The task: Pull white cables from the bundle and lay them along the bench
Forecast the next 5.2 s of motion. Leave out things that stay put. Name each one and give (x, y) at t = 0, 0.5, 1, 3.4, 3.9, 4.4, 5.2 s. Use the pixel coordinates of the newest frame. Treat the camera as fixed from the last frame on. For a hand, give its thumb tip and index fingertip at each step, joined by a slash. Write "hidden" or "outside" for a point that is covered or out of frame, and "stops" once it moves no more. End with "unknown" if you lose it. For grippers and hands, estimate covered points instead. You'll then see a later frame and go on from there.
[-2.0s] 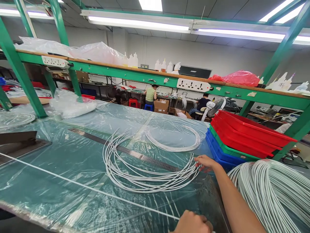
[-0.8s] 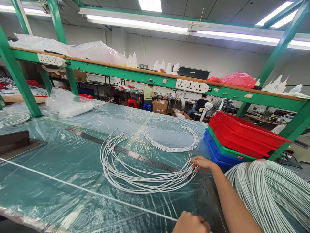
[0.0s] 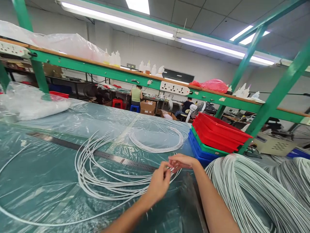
white cable: (46, 225) (31, 224) (89, 168) hidden hidden hidden hidden
white cable: hidden hidden hidden outside outside outside (81, 209)
left hand: (170, 171)/(172, 169) (161, 169)/(162, 167) (52, 177)/(54, 178) unknown
right hand: (168, 158)/(170, 164) (169, 158)/(171, 163) (183, 152)/(185, 153) unknown

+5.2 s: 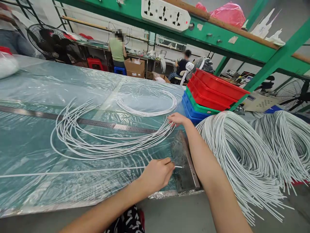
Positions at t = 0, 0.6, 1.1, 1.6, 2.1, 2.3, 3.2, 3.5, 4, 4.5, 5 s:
white cable: (68, 173) (14, 179) (23, 180) (35, 180) (47, 174) (51, 173) (62, 171) (66, 171) stops
left hand: (173, 168)/(172, 170) (180, 177)/(176, 175) (181, 175)/(175, 172) (179, 174)/(176, 171) (179, 172)/(174, 171) (178, 172)/(174, 170) (177, 170)/(173, 169) (178, 169)/(173, 169) (177, 169)/(173, 170) (177, 169)/(172, 169) (174, 165)/(173, 168)
right hand: (167, 118)/(168, 121) (166, 120)/(165, 123) (164, 121)/(165, 125) (164, 122)/(164, 125) (163, 122)/(163, 125) (163, 123)/(163, 125) (162, 124)/(162, 125) stops

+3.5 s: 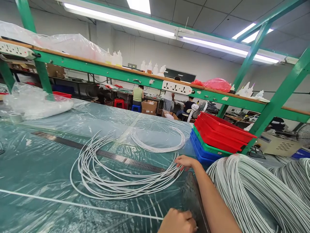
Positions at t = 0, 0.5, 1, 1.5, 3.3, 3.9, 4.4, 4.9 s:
white cable: (80, 205) (81, 205) (82, 204) (84, 204) (90, 146) (95, 154) (95, 175) (95, 199)
left hand: (195, 230)/(188, 227) (194, 228)/(188, 229) (194, 229)/(187, 228) (190, 221)/(189, 224) unknown
right hand: (175, 161)/(174, 163) (174, 161)/(175, 163) (174, 161)/(174, 164) (173, 161)/(174, 163) (193, 147)/(192, 145) (195, 148)/(194, 145) (191, 146)/(192, 147) (190, 150)/(190, 150)

